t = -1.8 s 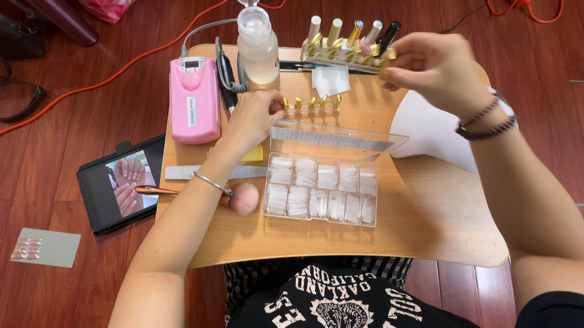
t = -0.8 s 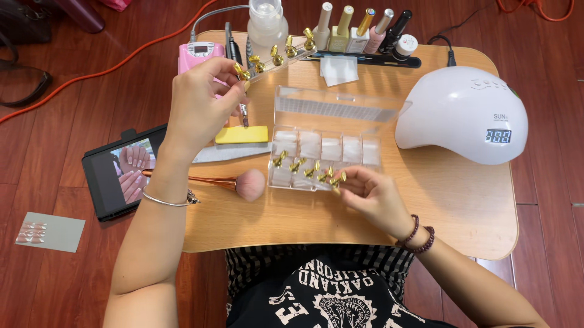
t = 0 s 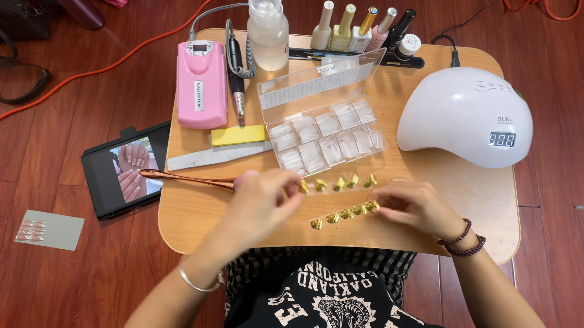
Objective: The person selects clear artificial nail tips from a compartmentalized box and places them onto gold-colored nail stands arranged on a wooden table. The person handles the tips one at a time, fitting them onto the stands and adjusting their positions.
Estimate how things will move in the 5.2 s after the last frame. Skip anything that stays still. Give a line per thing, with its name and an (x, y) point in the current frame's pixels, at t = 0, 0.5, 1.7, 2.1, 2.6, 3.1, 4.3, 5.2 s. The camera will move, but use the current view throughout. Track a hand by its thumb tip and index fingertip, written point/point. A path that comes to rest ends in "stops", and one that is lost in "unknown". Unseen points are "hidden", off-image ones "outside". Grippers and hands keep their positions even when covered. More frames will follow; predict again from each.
clear strip of gold nail stands: (338, 185) (343, 180) (342, 183) (342, 183) (330, 164) stops
clear compartment box of nail tips: (325, 134) (325, 134) (333, 121) (332, 113) stops
left hand: (299, 195)/(304, 188) (311, 200)/(313, 186) (277, 141)/(278, 106) (277, 135)/(282, 113) (287, 102)/(292, 98) (311, 93)/(311, 96) (317, 99)/(313, 92) (310, 99)/(315, 97)
right hand: (378, 208)/(372, 198) (377, 209)/(375, 197) (385, 153)/(378, 148) (380, 189)/(372, 164) (356, 173)/(353, 156) (376, 172)/(364, 153) stops

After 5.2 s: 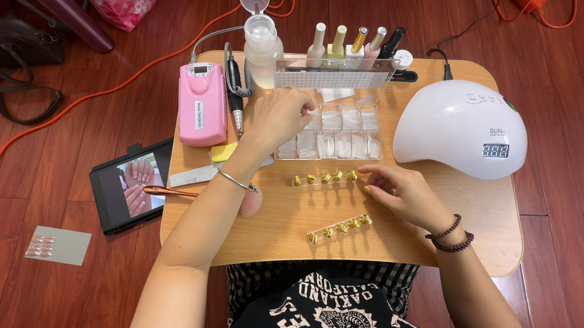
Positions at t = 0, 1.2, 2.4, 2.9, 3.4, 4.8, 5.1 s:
clear artificial nail tip: hidden (315, 114) (338, 157) (336, 165) (335, 171) (333, 177) (333, 176)
left hand: (304, 116)/(310, 114) (309, 117)/(311, 112) (330, 158)/(330, 145) (332, 168)/(334, 150) (333, 173)/(336, 156) (329, 179)/(338, 140) (329, 179)/(338, 141)
right hand: (372, 189)/(360, 171) (372, 190)/(361, 171) (350, 158)/(350, 163) (346, 170)/(348, 173) (346, 173)/(350, 178) (343, 178)/(349, 180) (343, 178)/(349, 180)

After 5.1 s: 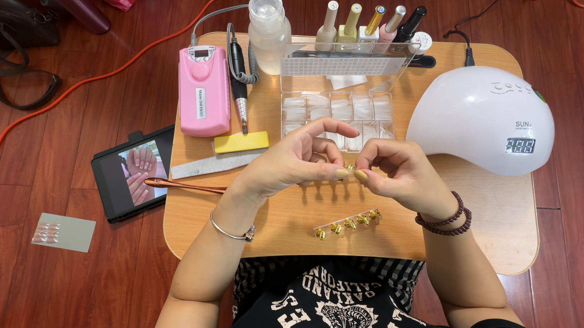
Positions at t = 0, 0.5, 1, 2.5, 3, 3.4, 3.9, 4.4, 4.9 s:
clear artificial nail tip: (348, 172) (355, 145) (338, 145) (321, 97) hidden hidden hidden hidden hidden
left hand: (344, 176)/(354, 135) (342, 152)/(347, 138) (332, 131)/(333, 139) (311, 95)/(314, 96) (312, 100)/(315, 98) stops
right hand: (358, 174)/(364, 176) (373, 146)/(369, 152) (357, 150)/(346, 148) (345, 109)/(341, 105) (342, 109)/(337, 104) (341, 113)/(337, 106) (344, 111)/(339, 105) (350, 103)/(345, 99) (344, 112)/(346, 110)

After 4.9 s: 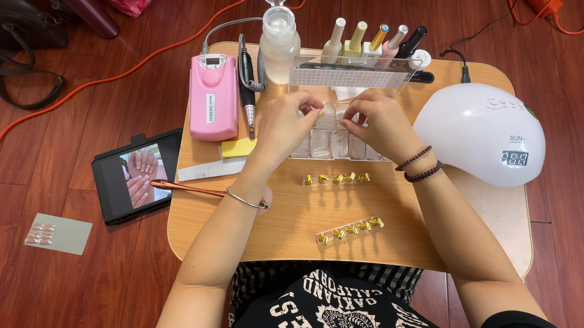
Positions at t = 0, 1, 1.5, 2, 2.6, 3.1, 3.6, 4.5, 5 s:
clear artificial nail tip: hidden (349, 109) (358, 122) (356, 120) (354, 118) (350, 116) (344, 123) (347, 142) (344, 144)
left hand: (317, 112)/(323, 108) (344, 100)/(344, 104) (355, 122)/(355, 118) (354, 120)/(353, 112) (353, 117)/(351, 109) (348, 118)/(345, 101) (342, 123)/(338, 123) (346, 143)/(341, 139) (344, 146)/(346, 93)
right hand: (347, 122)/(349, 120) (356, 116)/(348, 112) (368, 116)/(368, 125) (367, 115)/(367, 123) (366, 112)/(369, 120) (362, 112)/(364, 120) (400, 85)/(363, 108) (352, 147)/(355, 137) (350, 149)/(354, 140)

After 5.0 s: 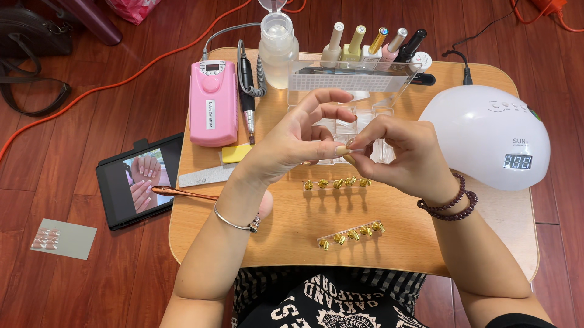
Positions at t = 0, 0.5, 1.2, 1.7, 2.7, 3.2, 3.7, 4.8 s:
clear artificial nail tip: (344, 150) (344, 152) (341, 154) (350, 144) (345, 114) hidden hidden hidden
left hand: (344, 152)/(346, 99) (343, 147)/(359, 103) (340, 156)/(353, 96) (344, 147)/(354, 100) (309, 112)/(314, 108) (313, 115)/(317, 111) (318, 111)/(316, 113) (315, 107)/(312, 109)
right hand: (350, 155)/(355, 146) (353, 152)/(353, 142) (353, 158)/(349, 149) (361, 149)/(358, 140) (355, 117)/(355, 110) (356, 121)/(355, 117) (361, 118)/(358, 114) (361, 119)/(358, 117)

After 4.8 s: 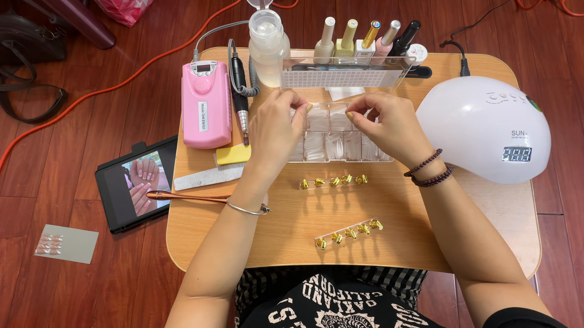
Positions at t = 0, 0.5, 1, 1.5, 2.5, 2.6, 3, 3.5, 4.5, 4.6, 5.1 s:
clear artificial nail tip: (310, 107) (333, 114) (339, 126) (340, 130) (342, 131) (342, 132) (342, 133) stops
left hand: (306, 106)/(304, 108) (329, 112)/(328, 112) (337, 125)/(336, 118) (338, 130)/(335, 121) (337, 133)/(335, 124) (338, 133)/(335, 123) (338, 134)/(333, 114) (337, 140)/(331, 138) (336, 136)/(329, 112) (336, 137)/(324, 103) (337, 137)/(323, 98)
right hand: (354, 116)/(350, 115) (343, 118)/(340, 106) (341, 129)/(341, 117) (344, 131)/(341, 119) (345, 132)/(341, 122) (346, 132)/(340, 122) (346, 135)/(339, 126) (347, 137)/(342, 122) (350, 136)/(354, 144) stops

